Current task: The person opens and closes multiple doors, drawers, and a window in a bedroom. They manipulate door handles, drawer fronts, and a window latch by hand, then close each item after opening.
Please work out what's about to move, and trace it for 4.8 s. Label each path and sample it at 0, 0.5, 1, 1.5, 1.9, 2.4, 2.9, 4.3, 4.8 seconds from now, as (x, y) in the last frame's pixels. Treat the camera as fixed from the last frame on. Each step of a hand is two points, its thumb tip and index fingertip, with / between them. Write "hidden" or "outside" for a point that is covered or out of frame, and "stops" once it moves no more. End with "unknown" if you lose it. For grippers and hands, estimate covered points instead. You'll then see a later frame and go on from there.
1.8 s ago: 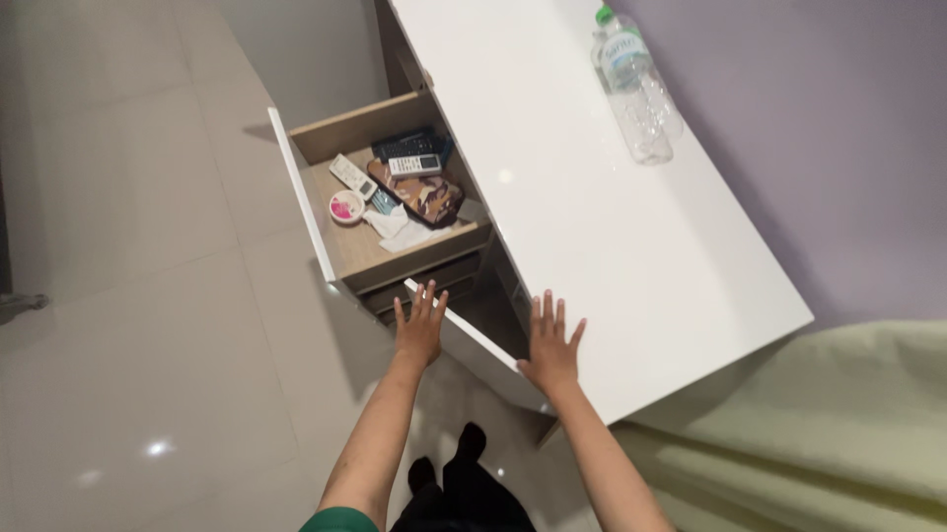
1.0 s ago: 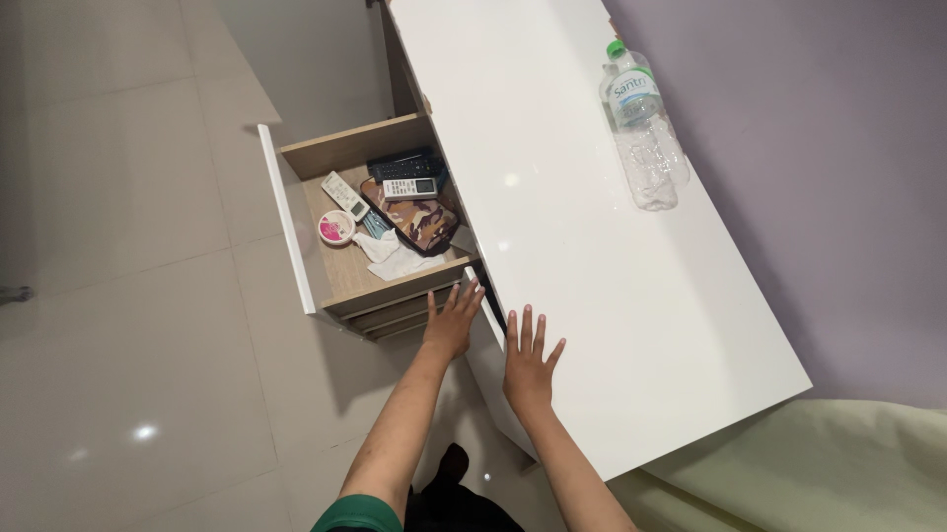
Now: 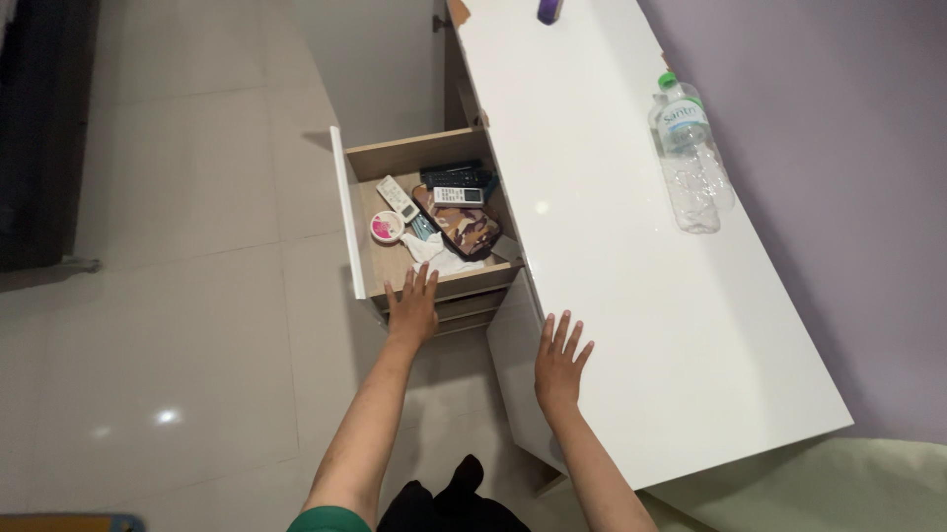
white-fronted drawer with camouflage pouch: (422, 211) (422, 211) (422, 211) (422, 211) (422, 211) (422, 211) (425, 215) (436, 207) (439, 199)
left hand: (431, 315)/(433, 271) (352, 302)/(355, 262) (275, 249)/(284, 204) (304, 200)/(315, 162) (331, 170)/(335, 127) (346, 179)/(368, 148) (345, 200)/(358, 187) (363, 194)/(372, 185) (357, 187)/(383, 183)
right hand: (555, 366)/(554, 317) (531, 339)/(548, 305) (373, 273)/(391, 242) (361, 238)/(383, 215) (349, 218)/(375, 205) (346, 212)/(373, 217) (345, 236)/(359, 244) (364, 246)/(372, 235) (386, 243)/(408, 225)

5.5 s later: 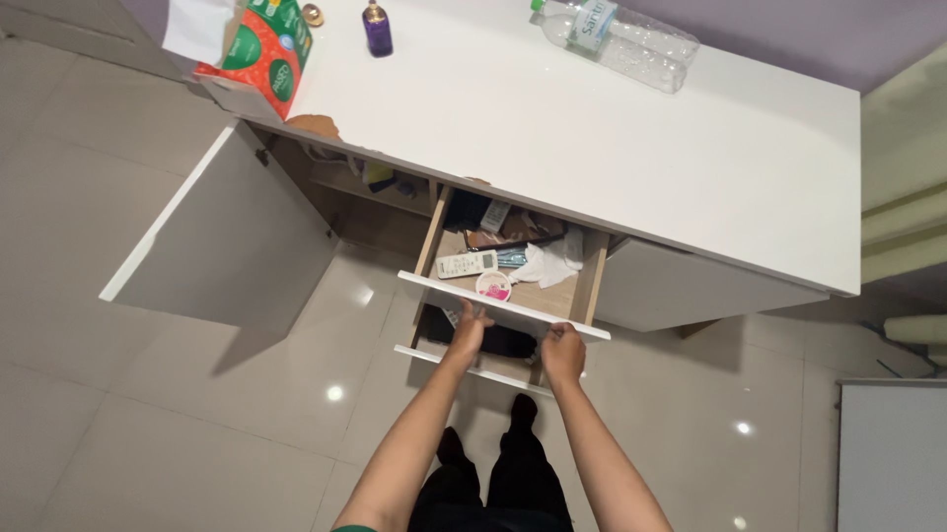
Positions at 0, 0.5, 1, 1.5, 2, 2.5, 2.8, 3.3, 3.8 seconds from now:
white-fronted drawer with camouflage pouch: (507, 269) (509, 256) (511, 244) (505, 239) (505, 242) (513, 237) (528, 227) stops
left hand: (491, 322)/(460, 296) (498, 286)/(474, 253) (516, 269)/(495, 225) (525, 254)/(510, 210) (521, 257)/(514, 219) (523, 245)/(533, 194) (521, 263)/(521, 215) (468, 327)/(472, 282) (410, 385)/(414, 345)
right hand: (553, 333)/(553, 327) (553, 296)/(562, 280) (579, 284)/(576, 239) (595, 243)/(600, 193) (615, 230)/(596, 187) (609, 241)/(597, 190) (611, 253)/(600, 209) (583, 321)/(582, 284) (542, 375)/(540, 345)

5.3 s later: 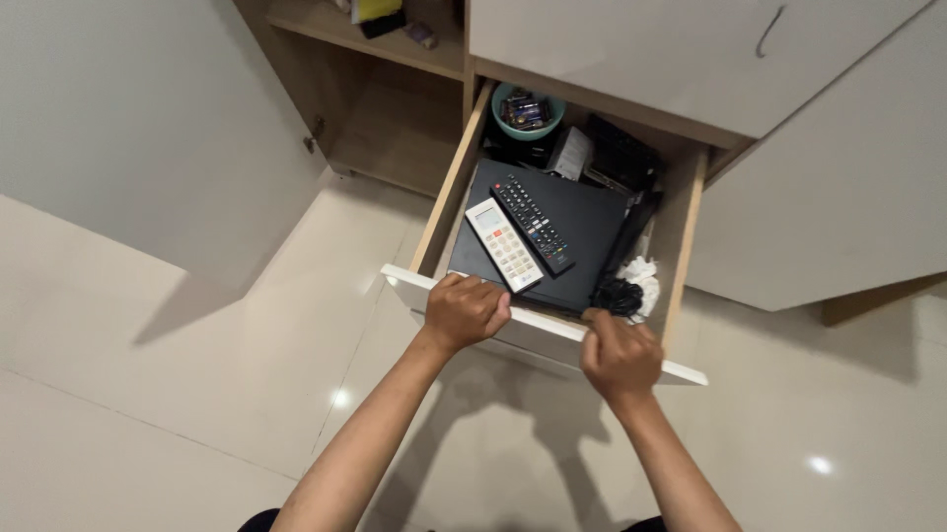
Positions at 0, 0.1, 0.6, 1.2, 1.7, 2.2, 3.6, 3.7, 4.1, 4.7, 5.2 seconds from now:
white-fronted drawer with black player and remotes: (559, 229) (557, 231) (560, 244) (555, 249) (557, 242) (561, 224) (584, 199) (587, 195) (586, 175) (591, 162) (594, 163)
left hand: (505, 291)/(493, 302) (508, 289)/(496, 300) (510, 279)/(493, 291) (512, 273)/(497, 280) (519, 290)/(541, 288) (504, 270)/(555, 258) (544, 240)/(585, 184) (548, 236)/(587, 176) (563, 217)/(595, 147) (564, 199)/(598, 127) (553, 193)/(592, 127)
right hand: (602, 325)/(590, 318) (605, 321)/(591, 316) (603, 317)/(593, 314) (593, 307)/(584, 301) (584, 302)/(576, 282) (592, 296)/(593, 268) (665, 274)/(677, 224) (668, 265)/(690, 212) (663, 246)/(698, 184) (662, 224)/(703, 162) (653, 229)/(702, 163)

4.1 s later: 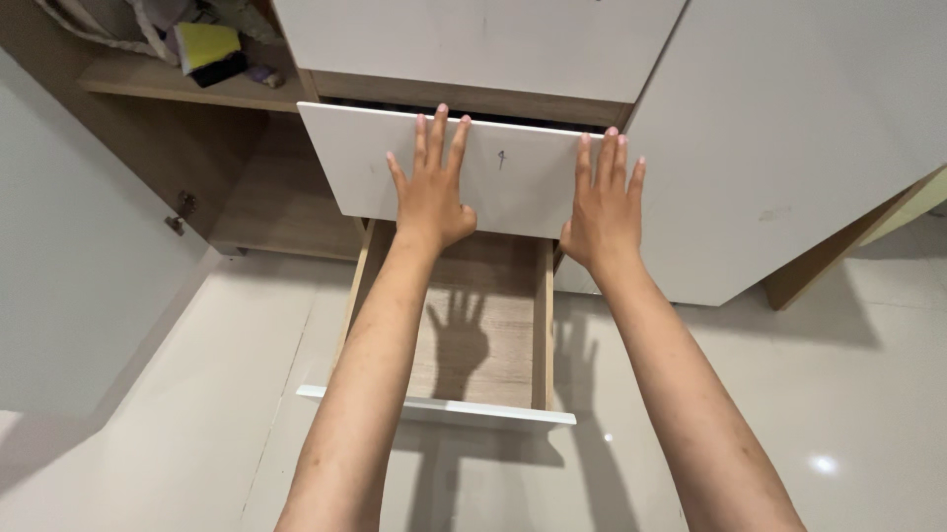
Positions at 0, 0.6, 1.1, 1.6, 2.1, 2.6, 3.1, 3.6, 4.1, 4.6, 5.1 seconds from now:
empty white-fronted drawer: (456, 328) (456, 328) (456, 328) (456, 328) (456, 328) (447, 322) (451, 323) (449, 317) (445, 318) (442, 316) (448, 310)
left hand: (457, 212)/(465, 116) (454, 195)/(467, 101) (440, 190)/(459, 101) (366, 279)/(360, 219) (354, 343)/(348, 293) (346, 361)/(342, 310) (349, 359)/(343, 309) (348, 353)/(345, 303) (346, 344)/(346, 298) (343, 339)/(347, 300) (383, 316)/(371, 321)
right hand: (578, 221)/(590, 135) (571, 201)/(588, 115) (563, 209)/(589, 119) (557, 211)/(587, 120) (539, 280)/(550, 225) (540, 365)/(548, 305) (544, 363)/(549, 310) (543, 356)/(548, 306) (517, 342)/(525, 334) (458, 401)/(467, 391) (463, 376)/(473, 367)

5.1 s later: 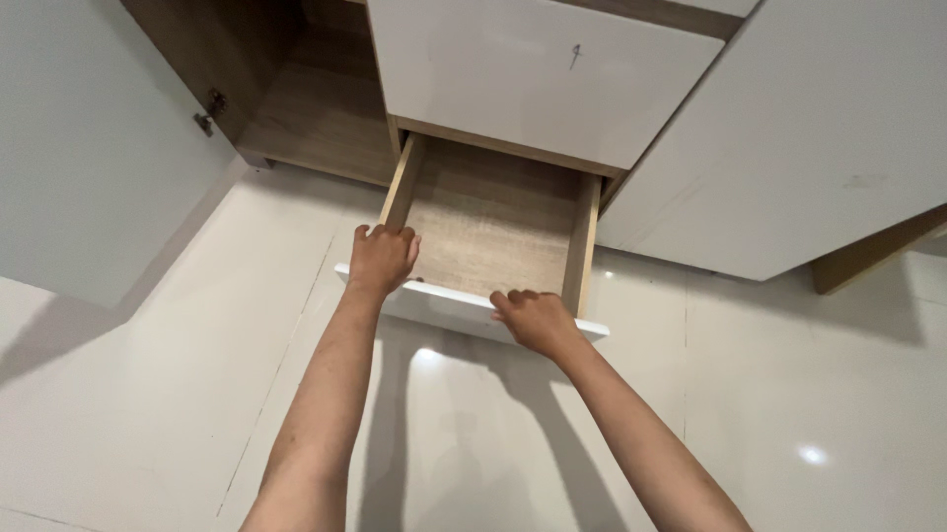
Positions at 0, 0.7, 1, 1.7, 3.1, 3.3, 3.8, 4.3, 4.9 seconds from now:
empty white-fronted drawer: (488, 241) (489, 226) (490, 218) (497, 208) (512, 183) stops
left hand: (417, 241)/(403, 245) (434, 283)/(466, 231) (444, 276)/(470, 218) (462, 257)/(479, 189) (481, 221)/(490, 146) (484, 217)/(490, 141) (485, 223)/(489, 150) (391, 271)/(388, 221) (144, 312)/(113, 256)
right hand: (495, 312)/(506, 305) (529, 271)/(520, 236) (557, 300)/(527, 255) (567, 282)/(558, 218) (564, 234)/(565, 170) (565, 227)/(565, 164) (557, 236)/(564, 166) (545, 235)/(563, 167) (504, 228)/(499, 206)

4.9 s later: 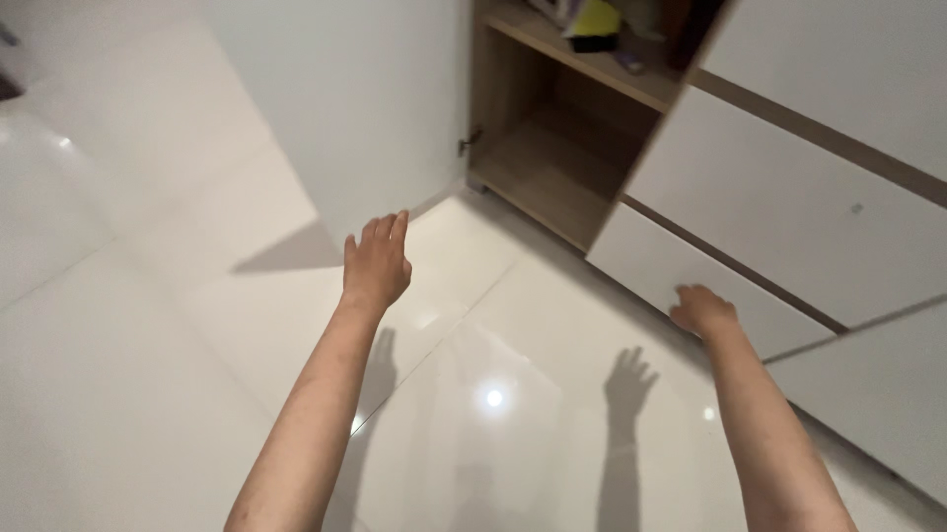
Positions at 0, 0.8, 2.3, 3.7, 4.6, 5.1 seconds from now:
white cabinet door: (355, 103) (355, 103) (403, 155) (490, 150) (552, 160) (560, 162)
left hand: (398, 261)/(400, 214) (180, 64)/outside outside outside outside outside
right hand: (678, 312)/(679, 289) (371, 47)/(345, 18) outside outside outside outside

